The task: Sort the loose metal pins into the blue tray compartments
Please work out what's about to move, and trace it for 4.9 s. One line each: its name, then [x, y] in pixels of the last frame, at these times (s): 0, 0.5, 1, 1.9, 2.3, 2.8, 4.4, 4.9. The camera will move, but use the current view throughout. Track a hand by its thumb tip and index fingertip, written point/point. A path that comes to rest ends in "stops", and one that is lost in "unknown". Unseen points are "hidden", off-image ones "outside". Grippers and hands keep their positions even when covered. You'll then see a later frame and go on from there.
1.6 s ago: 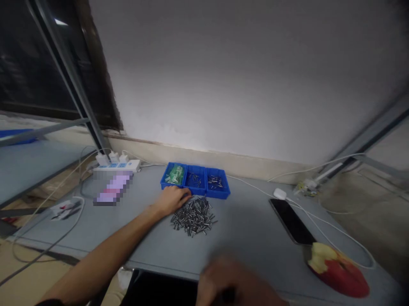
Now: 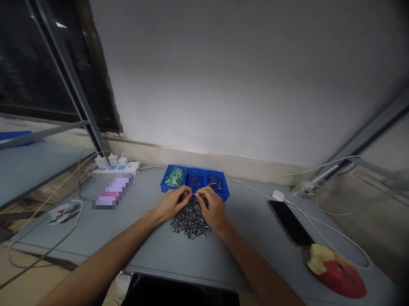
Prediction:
right hand: [198, 194]/[195, 197] [196, 196]/[194, 196] [197, 195]/[194, 194] [197, 194]/[196, 198] [209, 187]/[207, 189] [234, 181]/[232, 179] unknown

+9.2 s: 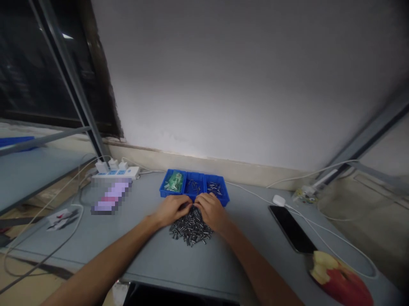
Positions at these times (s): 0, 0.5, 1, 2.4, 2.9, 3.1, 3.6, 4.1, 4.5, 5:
small metal pin: hidden hidden hidden hidden hidden [183, 208] [189, 199] [191, 202] stops
left hand: [191, 206]/[191, 209] [191, 205]/[191, 208] [191, 205]/[191, 207] [178, 207]/[182, 207] [178, 208]/[180, 210] [179, 208]/[180, 211] [188, 197]/[188, 198] [187, 203]/[188, 204] [189, 205]/[190, 205] [189, 205]/[191, 206]

